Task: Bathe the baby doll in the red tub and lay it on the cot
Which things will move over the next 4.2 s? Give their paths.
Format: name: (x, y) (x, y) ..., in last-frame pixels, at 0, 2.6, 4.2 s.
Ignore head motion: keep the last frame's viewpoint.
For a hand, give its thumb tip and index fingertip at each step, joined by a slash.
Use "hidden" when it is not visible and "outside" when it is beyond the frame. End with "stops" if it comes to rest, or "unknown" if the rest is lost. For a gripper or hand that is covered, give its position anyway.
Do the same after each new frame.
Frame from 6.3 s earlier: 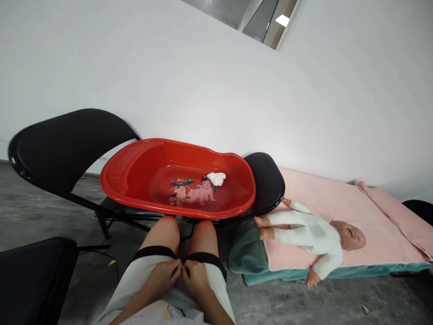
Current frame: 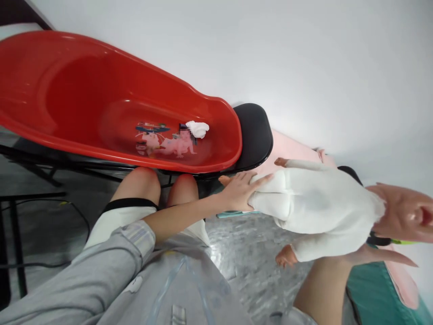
baby doll in white suit: (321, 203) (165, 138) (164, 137)
left hand: (255, 207)/(271, 175) (151, 128)/(144, 107) (196, 149)/(195, 127)
right hand: (406, 246)/(386, 193) (223, 162)/(222, 166) (218, 193)/(216, 181)

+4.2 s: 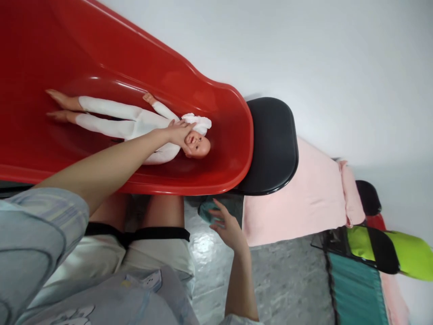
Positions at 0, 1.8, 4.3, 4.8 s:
small white washcloth: (198, 123) (214, 147) (207, 159) (209, 132)
left hand: (192, 153)/(195, 122) (191, 156)/(197, 138) stops
right hand: (210, 223)/(211, 204) (204, 143)/(197, 136) (207, 150)/(216, 146) (210, 143)/(206, 133)

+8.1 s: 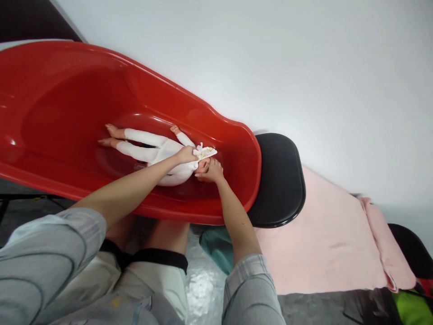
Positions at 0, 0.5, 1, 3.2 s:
small white washcloth: hidden hidden (181, 163) (187, 155)

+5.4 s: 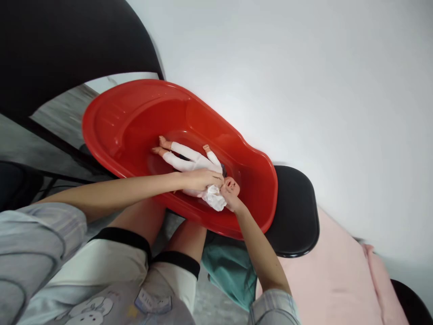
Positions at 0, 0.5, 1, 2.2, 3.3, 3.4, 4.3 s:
small white washcloth: (214, 198) (210, 207) (207, 185) (179, 161) (163, 158) (158, 161) (190, 156)
right hand: (215, 183)/(210, 181) (212, 213)/(209, 202) (213, 183)/(209, 176) (186, 158)/(184, 153) (165, 164)/(161, 155) (169, 160)/(161, 152) (190, 158)/(190, 152)

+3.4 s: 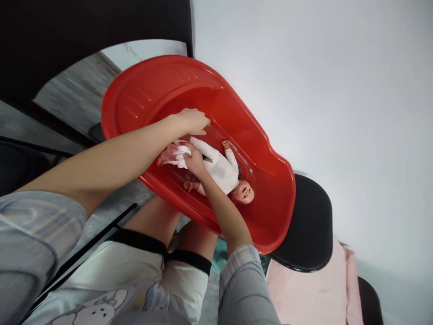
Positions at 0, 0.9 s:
small white washcloth: (176, 154) (208, 150)
right hand: (188, 154)/(180, 144) (207, 152)/(208, 145)

